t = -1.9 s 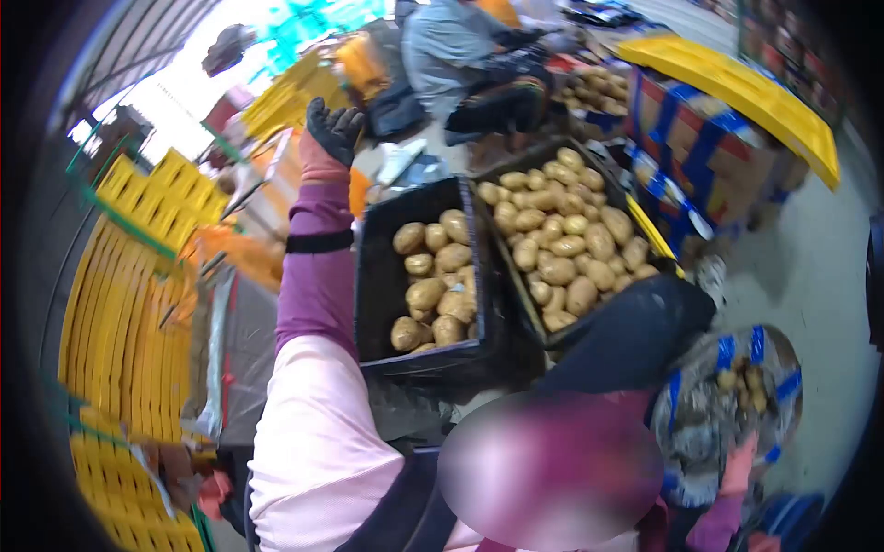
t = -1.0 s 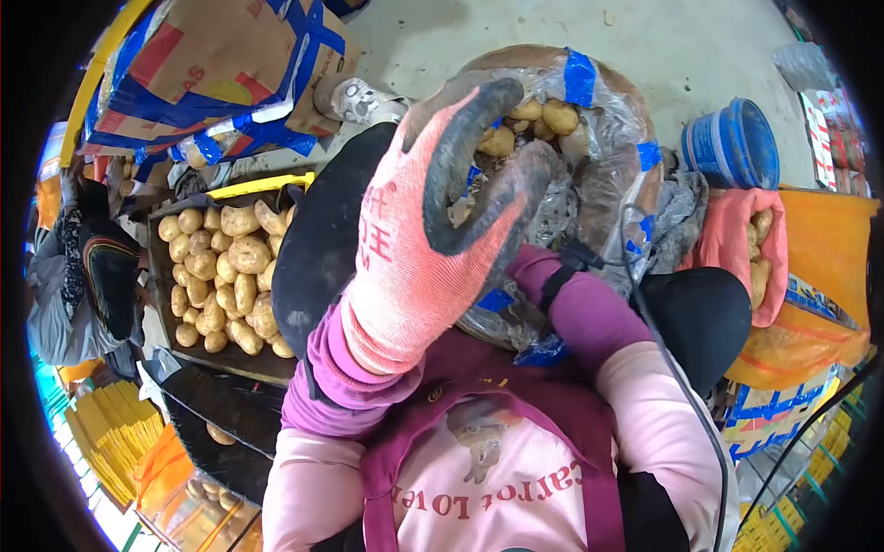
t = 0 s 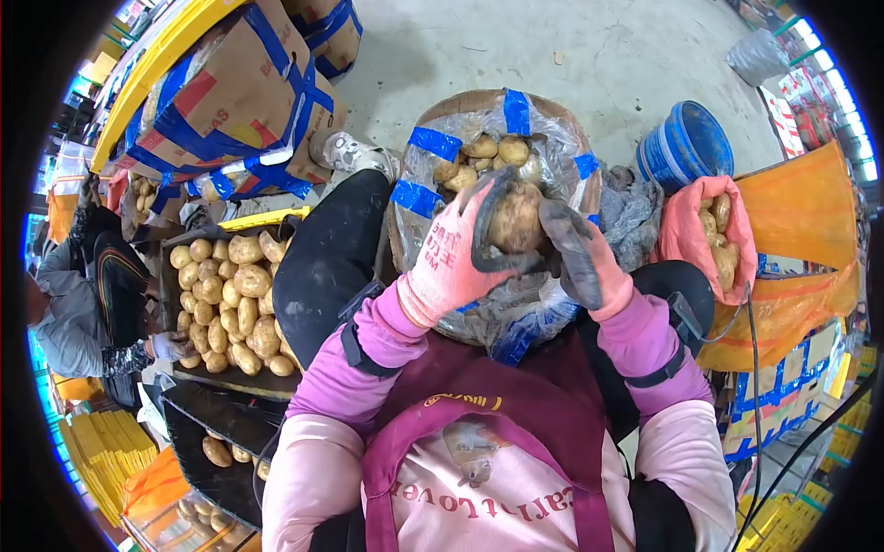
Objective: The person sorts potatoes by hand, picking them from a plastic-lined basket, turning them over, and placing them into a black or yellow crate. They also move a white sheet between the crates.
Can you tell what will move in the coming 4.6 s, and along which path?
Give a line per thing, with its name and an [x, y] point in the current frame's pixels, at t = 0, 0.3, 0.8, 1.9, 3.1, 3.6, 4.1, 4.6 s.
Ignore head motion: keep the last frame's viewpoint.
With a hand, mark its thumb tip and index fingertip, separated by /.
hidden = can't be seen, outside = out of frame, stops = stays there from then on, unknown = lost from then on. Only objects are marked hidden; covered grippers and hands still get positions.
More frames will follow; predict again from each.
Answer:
round muddy potato: [517, 218] [510, 214] [511, 205] [461, 206] hidden hidden hidden hidden
large oval potato: hidden hidden hidden hidden hidden hidden [483, 252] [521, 209]
left hand: [526, 271]/[509, 175] [507, 256]/[502, 177] [510, 244]/[504, 160] [439, 239]/[451, 177] [522, 170]/[529, 142] [464, 171]/[473, 148] [456, 176]/[451, 145] [538, 245]/[507, 162]
right hand: [553, 221]/[523, 196] [523, 233]/[515, 203] [555, 204]/[525, 193] [572, 179]/[562, 150] [477, 277]/[485, 265] [467, 306]/[470, 300] [481, 263]/[503, 257] [545, 190]/[507, 188]

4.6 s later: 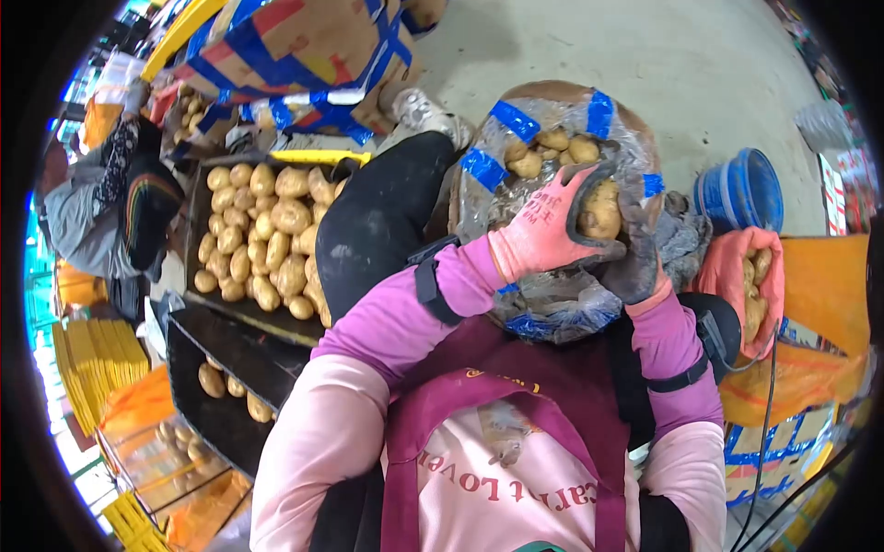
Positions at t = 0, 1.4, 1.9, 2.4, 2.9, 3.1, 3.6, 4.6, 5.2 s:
large oval potato: [599, 211] [616, 202] [612, 189] [601, 174] [111, 391] hidden hidden hidden hidden
left hand: [607, 250]/[599, 162] [578, 159]/[587, 143] [611, 226]/[613, 151] [608, 191]/[603, 149] [101, 420]/[99, 388] [93, 477]/[87, 456] [545, 158]/[561, 99] [552, 246]/[563, 223] [570, 249]/[572, 232]
right hand: [627, 200]/[589, 186] [656, 192]/[606, 186] [660, 200]/[631, 180] [657, 204]/[638, 178] [615, 213]/[600, 198] [610, 202]/[590, 203] [556, 215]/[555, 208] [534, 168]/[549, 149] [530, 167]/[539, 158]

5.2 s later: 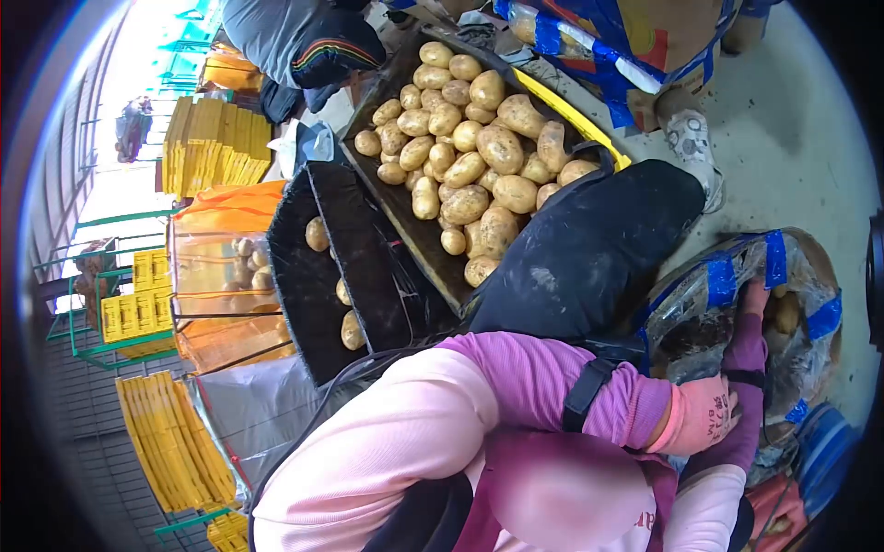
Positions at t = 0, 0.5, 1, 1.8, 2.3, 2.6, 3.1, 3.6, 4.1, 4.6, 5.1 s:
large long potato: hidden hidden [790, 321] [773, 394] [749, 489] [754, 464] [763, 471] [766, 486] [754, 489] [752, 477] [628, 504]
left hand: [710, 421]/[724, 405] [750, 437]/[781, 396] [814, 378]/[823, 338] [798, 379]/[811, 357] [713, 505]/[787, 458] [719, 499]/[790, 450] [730, 479]/[794, 452] [754, 469]/[787, 444] [765, 470]/[793, 420] [745, 480]/[785, 424] [601, 503]/[672, 440]
right hand: [740, 282]/[752, 279] [764, 401]/[755, 383] [763, 324]/[783, 317] [767, 419]/[782, 371] [749, 533]/[776, 481] [758, 489]/[776, 469] [780, 486]/[795, 455] [769, 518]/[787, 448] [722, 512]/[785, 475] [786, 470]/[794, 432] [789, 473]/[804, 436]

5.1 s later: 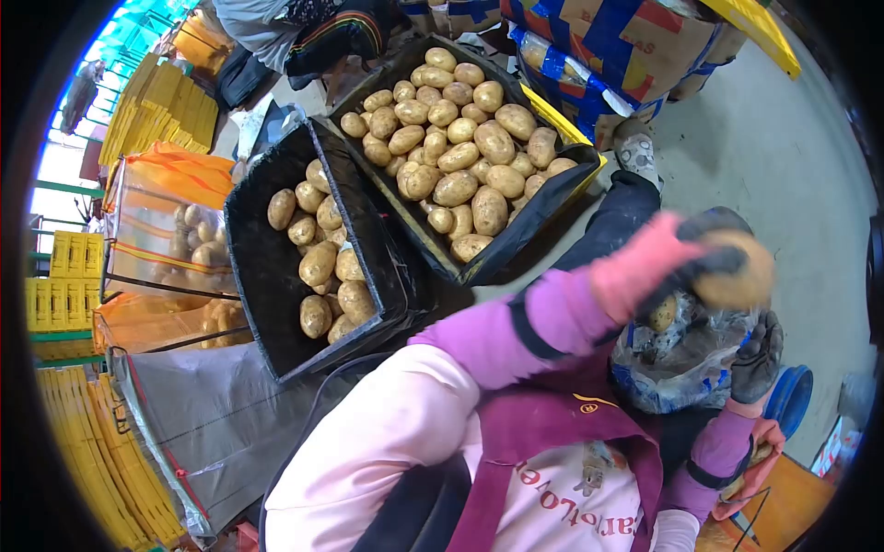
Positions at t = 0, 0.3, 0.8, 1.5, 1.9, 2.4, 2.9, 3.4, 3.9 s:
large long potato: [733, 270] [462, 171] [455, 212] hidden hidden hidden hidden hidden hidden
left hand: [729, 260]/[732, 230] [465, 171]/[461, 165] [450, 205]/[440, 198] [431, 176]/[415, 166] [414, 188]/[401, 178] [422, 174]/[416, 167] [729, 283]/[743, 249] [678, 325]/[691, 312] [718, 312]/[716, 311]
right hand: [773, 342]/[770, 316] [764, 336]/[759, 310] [755, 330]/[743, 310] [720, 337]/[718, 321] [713, 321]/[707, 309] [699, 320]/[698, 304] [734, 314]/[722, 293] [724, 329]/[720, 302] [788, 448]/[803, 414]

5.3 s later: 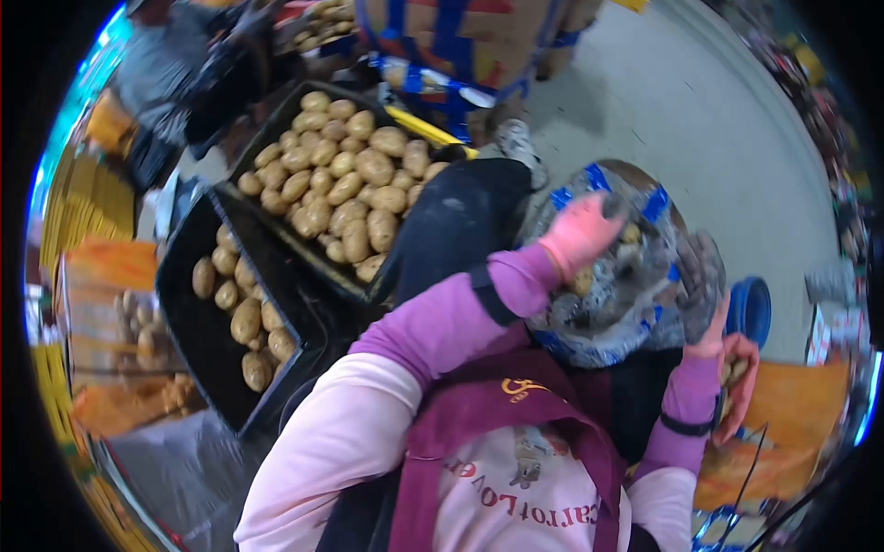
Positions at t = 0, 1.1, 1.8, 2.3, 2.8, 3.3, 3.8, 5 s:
pale blemished potato: hidden hidden hidden hidden [667, 257] [668, 251] [686, 264] [658, 243]
left hand: [626, 213]/[607, 199] [598, 231]/[600, 218] [634, 251]/[617, 242] [656, 268]/[637, 243] [662, 278]/[651, 235] [652, 253]/[661, 224] [654, 257]/[671, 226] [659, 218]/[672, 235]
right hand: [714, 267]/[702, 236] [713, 272]/[721, 249] [683, 276]/[687, 252] [668, 285]/[665, 267] [681, 272]/[668, 253] [691, 262]/[680, 231] [701, 264]/[675, 243] [655, 275]/[660, 263]

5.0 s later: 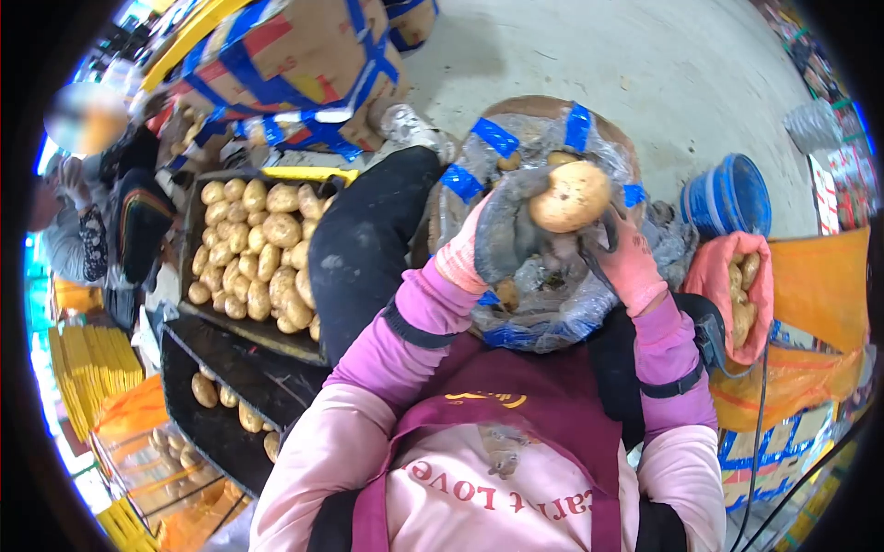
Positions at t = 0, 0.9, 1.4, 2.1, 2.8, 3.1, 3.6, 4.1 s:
pale blemished potato: [569, 196] [291, 273] hidden hidden hidden hidden hidden hidden
left hand: [540, 177]/[579, 183] [315, 271]/[304, 263] [311, 271]/[303, 249] [447, 212]/[447, 155] [287, 360]/[299, 360] [291, 360]/[284, 363] [313, 357]/[345, 343] [305, 346]/[306, 346]
right hand: [587, 231]/[592, 212] [580, 255]/[581, 242] [555, 265]/[544, 246] [567, 249]/[562, 228] [553, 234]/[544, 221] [576, 237]/[572, 225] [574, 234]/[569, 210] [560, 204]/[553, 194]

